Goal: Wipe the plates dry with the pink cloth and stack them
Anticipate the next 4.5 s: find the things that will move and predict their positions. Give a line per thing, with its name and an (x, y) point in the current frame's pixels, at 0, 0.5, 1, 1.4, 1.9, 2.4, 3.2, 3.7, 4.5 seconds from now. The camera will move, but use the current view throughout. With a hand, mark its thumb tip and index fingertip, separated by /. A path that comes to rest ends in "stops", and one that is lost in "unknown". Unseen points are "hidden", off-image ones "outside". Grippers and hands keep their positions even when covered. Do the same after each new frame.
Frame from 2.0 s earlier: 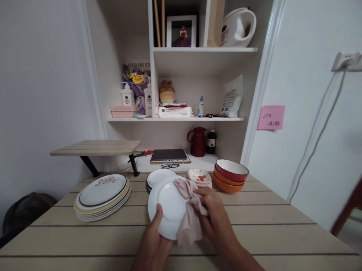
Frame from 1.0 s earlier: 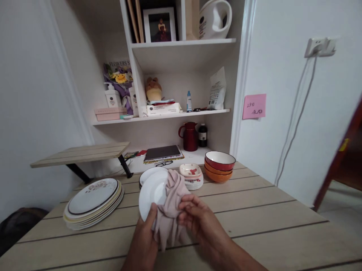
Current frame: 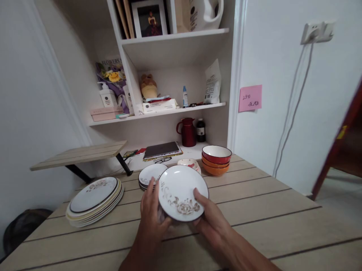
pink cloth: (162, 215) (146, 206) (166, 190) (180, 209) (161, 227) (174, 198) (172, 197) (168, 200) (168, 201)
white floral plate with dark rim: (183, 193) (185, 196) (174, 208) (176, 206) (169, 225) (171, 214) (165, 231) (180, 204) (179, 202)
left hand: (172, 212)/(158, 185) (135, 197)/(138, 196) (182, 231)/(174, 195) (168, 219)/(179, 206) (152, 205)/(151, 205) (192, 224)/(184, 200) (179, 217)/(181, 197) (173, 214)/(174, 206) (169, 219)/(177, 210)
right hand: (192, 189)/(185, 188) (191, 193)/(189, 192) (186, 196)/(175, 198) (187, 194)/(177, 199) (179, 202)/(168, 210) (185, 197)/(173, 203) (180, 202)/(166, 212) (193, 190)/(180, 194) (190, 192)/(180, 195)

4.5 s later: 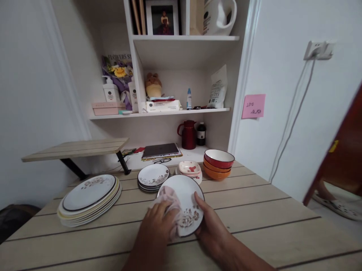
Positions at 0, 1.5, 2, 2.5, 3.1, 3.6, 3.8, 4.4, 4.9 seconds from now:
pink cloth: (169, 203) (171, 200) (171, 202) (173, 198) (182, 201) (176, 195) (182, 200) (180, 197) (163, 194)
white floral plate with dark rim: (181, 205) (181, 207) (180, 210) (164, 233) (185, 196) (171, 220) (186, 196) (173, 217) (176, 219)
left hand: (170, 222)/(179, 213) (178, 225)/(172, 223) (172, 216)/(172, 200) (182, 223)/(182, 196) (185, 223)/(189, 208) (189, 233)/(190, 203) (188, 231)/(193, 215) (192, 239)/(194, 212) (171, 214)/(173, 210)
right hand: (193, 195)/(182, 197) (192, 196)/(182, 199) (191, 196)/(181, 198) (185, 205)/(166, 212) (201, 186)/(183, 190) (190, 197)/(172, 202) (201, 187)/(184, 191) (191, 197)/(174, 201) (191, 197)/(174, 201)

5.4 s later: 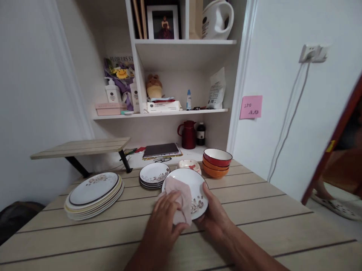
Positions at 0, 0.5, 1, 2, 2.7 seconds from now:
pink cloth: (179, 197) (179, 207) (189, 214) (119, 204) (141, 201)
white floral plate with dark rim: (186, 195) (176, 209) (174, 209) (166, 213) (155, 182)
left hand: (186, 225)/(183, 211) (185, 222)/(175, 191) (195, 236)/(191, 200) (117, 200)/(118, 198) (140, 198)/(136, 185)
right hand: (201, 183)/(187, 186) (190, 194)/(176, 198) (190, 192)/(175, 198) (174, 197)/(171, 198) (166, 178)/(165, 175)

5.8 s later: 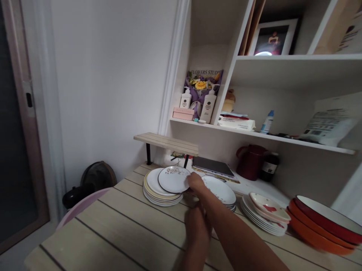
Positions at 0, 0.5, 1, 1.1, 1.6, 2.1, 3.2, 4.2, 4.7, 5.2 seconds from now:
pink cloth: (210, 226) (208, 210) (209, 211) (209, 211) (218, 211) (212, 205) (218, 205) (199, 216) (255, 243) (234, 223)
white floral plate with dark rim: (174, 179) (185, 180) (252, 224) (259, 236) (271, 252) (272, 252) (270, 255) (263, 254) (269, 253) (274, 256)
left hand: (208, 210)/(207, 208) (207, 208)/(205, 200) unknown
right hand: (183, 175)/(185, 174) (193, 171)/(193, 172) (260, 223)/(253, 212) (267, 233)/(261, 223) (277, 252)/(257, 234) (270, 240)/(246, 232) (266, 241)/(244, 233) (264, 243)/(243, 235) (265, 242)/(245, 233) (272, 238)/(245, 229)

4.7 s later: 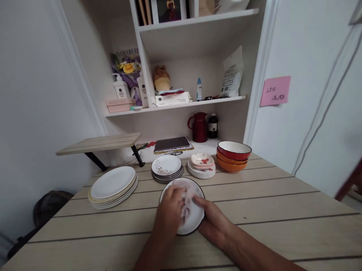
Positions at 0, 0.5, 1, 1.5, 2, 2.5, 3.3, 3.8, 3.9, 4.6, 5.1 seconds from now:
pink cloth: (184, 199) (175, 192) (193, 198) (174, 195) (195, 203) (181, 197) (191, 195) (182, 190) (178, 192) (191, 183) (176, 185)
white floral plate with dark rim: (182, 205) (181, 207) (181, 204) (185, 206) (188, 197) (179, 212) (192, 195) (187, 198) (186, 198) (187, 193) (183, 209)
left hand: (175, 199)/(182, 188) (177, 202)/(177, 188) (193, 208)/(197, 194) (174, 198)/(178, 184) (194, 212)/(200, 193) (189, 206)/(181, 181) (177, 196)/(180, 186) (185, 205)/(186, 196) (177, 207)/(180, 195) (200, 214)/(204, 197) (176, 200)/(181, 190)
right hand: (191, 194)/(182, 194) (193, 190)/(180, 192) (197, 186)/(181, 190) (197, 185)/(184, 188) (200, 183)/(187, 187) (193, 192)/(179, 194) (202, 183)/(189, 184) (198, 187)/(186, 188) (198, 187)/(186, 188) (201, 181)/(187, 184) (193, 192)/(182, 194)

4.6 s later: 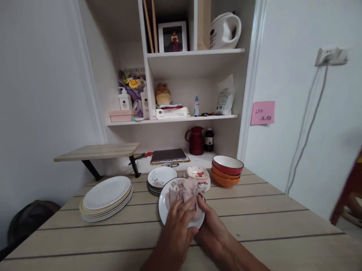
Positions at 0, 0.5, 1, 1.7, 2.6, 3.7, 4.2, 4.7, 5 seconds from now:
pink cloth: (187, 196) (172, 198) (190, 205) (189, 207) (192, 216) (170, 200) (182, 204) (180, 201) (180, 208)
white floral plate with dark rim: (182, 206) (177, 223) (185, 206) (179, 213) (184, 205) (178, 214) (188, 205) (183, 209) (177, 218)
left hand: (194, 229)/(198, 211) (170, 213)/(176, 204) (188, 220)/(193, 214) (195, 227)/(194, 229) (187, 227)/(193, 225) (187, 222)/(190, 215) (166, 207)/(171, 199) (176, 221)/(176, 197) (167, 223)/(166, 189)
right hand: (196, 195)/(182, 197) (188, 206)/(177, 207) (198, 193)/(185, 196) (194, 197)/(179, 203) (199, 192)/(184, 199) (192, 200)/(178, 202) (198, 193)/(187, 193) (194, 198)/(184, 197) (189, 203)/(177, 204)

